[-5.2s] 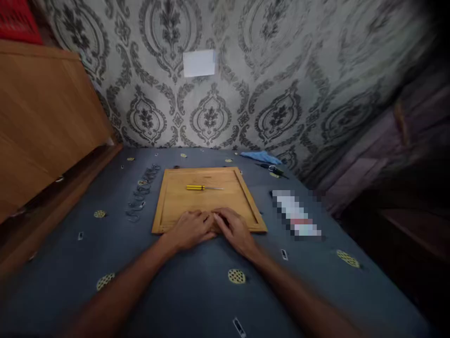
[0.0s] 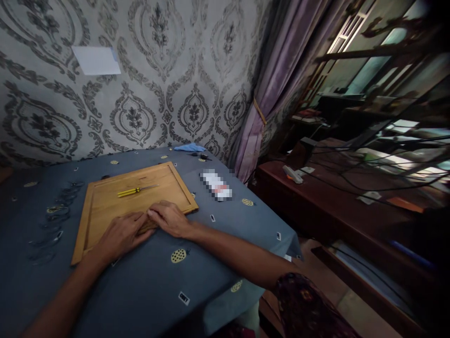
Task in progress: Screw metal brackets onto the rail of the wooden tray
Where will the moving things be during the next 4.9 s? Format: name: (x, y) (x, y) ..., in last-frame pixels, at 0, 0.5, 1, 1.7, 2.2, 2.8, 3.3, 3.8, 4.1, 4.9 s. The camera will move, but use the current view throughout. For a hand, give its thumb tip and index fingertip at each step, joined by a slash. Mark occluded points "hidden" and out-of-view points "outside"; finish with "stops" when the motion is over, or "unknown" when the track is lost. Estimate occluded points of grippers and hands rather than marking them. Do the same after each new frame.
silver metal hook bracket: (43, 257) (43, 257) (43, 257) (43, 257) (43, 257) (43, 257) (39, 260) (33, 259) (33, 260) (41, 254)
left hand: (149, 228)/(148, 222) (150, 227)/(150, 220) (150, 228)/(149, 221) (128, 230)/(123, 233) (9, 218)/(21, 228) (34, 232)/(36, 226) (34, 253)/(29, 254) (32, 266)/(41, 250) (28, 266)/(32, 260) (41, 250)/(40, 253)

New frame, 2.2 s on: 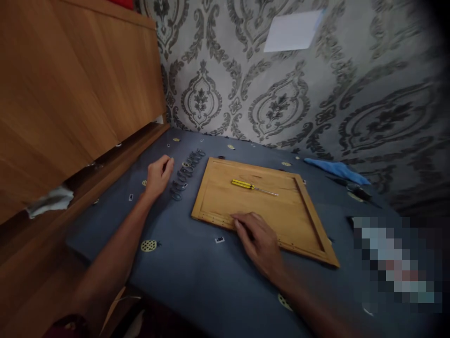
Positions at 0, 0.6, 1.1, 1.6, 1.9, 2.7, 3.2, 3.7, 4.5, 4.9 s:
silver metal hook bracket: (176, 196) (176, 196) (175, 198) (173, 195) (174, 196) (180, 196) (184, 191) (207, 218) (207, 217) (202, 217)
left hand: (174, 160)/(174, 170) (172, 174)/(172, 170) (173, 191)/(168, 188) (170, 199)/(173, 190) (169, 197)/(169, 193) (178, 192)/(175, 193) (181, 188)/(178, 189) (211, 211)/(211, 215) (206, 232)/(210, 216) (199, 230)/(200, 217)
right hand: (237, 222)/(230, 219) (238, 227)/(232, 225) (238, 225)/(233, 223) (238, 225)/(232, 224) (238, 226)/(232, 225) (238, 227)/(232, 225) (237, 227)/(230, 225) (211, 231)/(206, 225) (209, 226)/(203, 226) (209, 225)/(202, 224)

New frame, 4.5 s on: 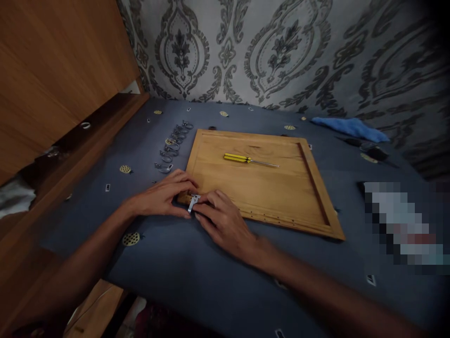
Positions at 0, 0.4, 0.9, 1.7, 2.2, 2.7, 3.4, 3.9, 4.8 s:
left hand: (194, 218)/(198, 199) (186, 216)/(188, 202) stops

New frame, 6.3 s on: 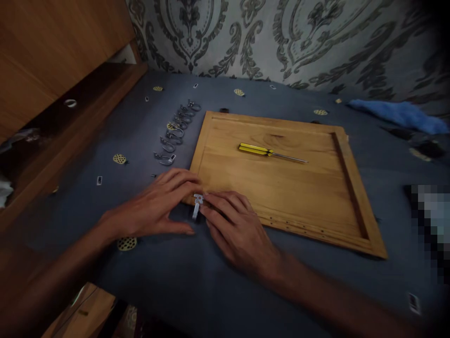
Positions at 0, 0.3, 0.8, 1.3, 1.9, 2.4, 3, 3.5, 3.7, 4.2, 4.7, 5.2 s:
silver metal hook bracket: (197, 205) (196, 205) (194, 205) (193, 205) (193, 202) (198, 189) (197, 187) (195, 188) (195, 191) (195, 189) (198, 193) (198, 193)
left hand: (197, 228)/(205, 196) (194, 219)/(187, 209) (195, 215)/(186, 223) (195, 215)/(185, 223) (194, 213)/(187, 220) (200, 202)/(192, 207) (200, 202)/(189, 204) (206, 206)/(186, 203) (209, 207)/(189, 200) (202, 203)/(198, 176) (199, 207)/(206, 182) (198, 207)/(204, 185)
right hand: (207, 217)/(198, 209) (206, 217)/(197, 209) (207, 219)/(196, 210) (208, 217)/(197, 209) (212, 212)/(194, 203) (216, 201)/(199, 192) (214, 198)/(206, 194) (195, 209)/(191, 191) (196, 209)/(192, 191) (205, 202)/(197, 192) (214, 205)/(200, 192) (215, 206)/(201, 195)

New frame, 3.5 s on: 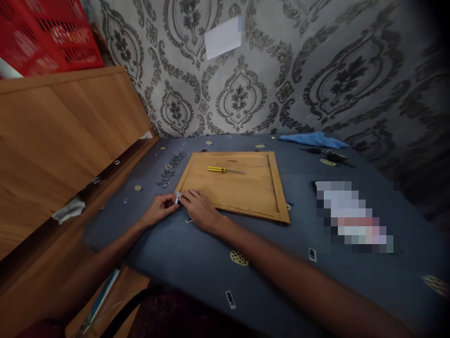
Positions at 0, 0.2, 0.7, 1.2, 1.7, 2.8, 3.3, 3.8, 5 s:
left hand: (182, 205)/(173, 207) (183, 205)/(175, 205) (181, 205)/(183, 193) (180, 208)/(187, 195) stops
right hand: (179, 212)/(177, 200) (180, 212)/(178, 200) (185, 206)/(181, 201) (186, 204)/(181, 199) stops

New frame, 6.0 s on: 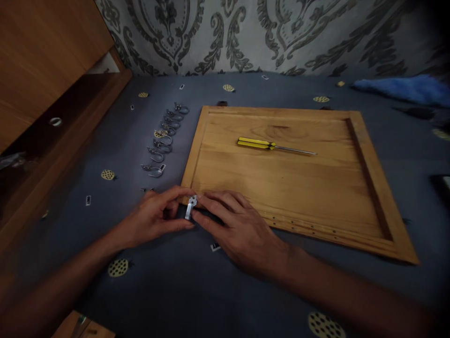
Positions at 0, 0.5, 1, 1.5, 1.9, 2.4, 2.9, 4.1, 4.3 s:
left hand: (193, 220)/(195, 197) (192, 221)/(195, 194) (187, 216)/(191, 192) (187, 219)/(190, 186) (189, 220)/(195, 190) (190, 220)/(196, 193) (190, 219)/(195, 193) (139, 182)/(146, 186) (148, 188)/(146, 192)

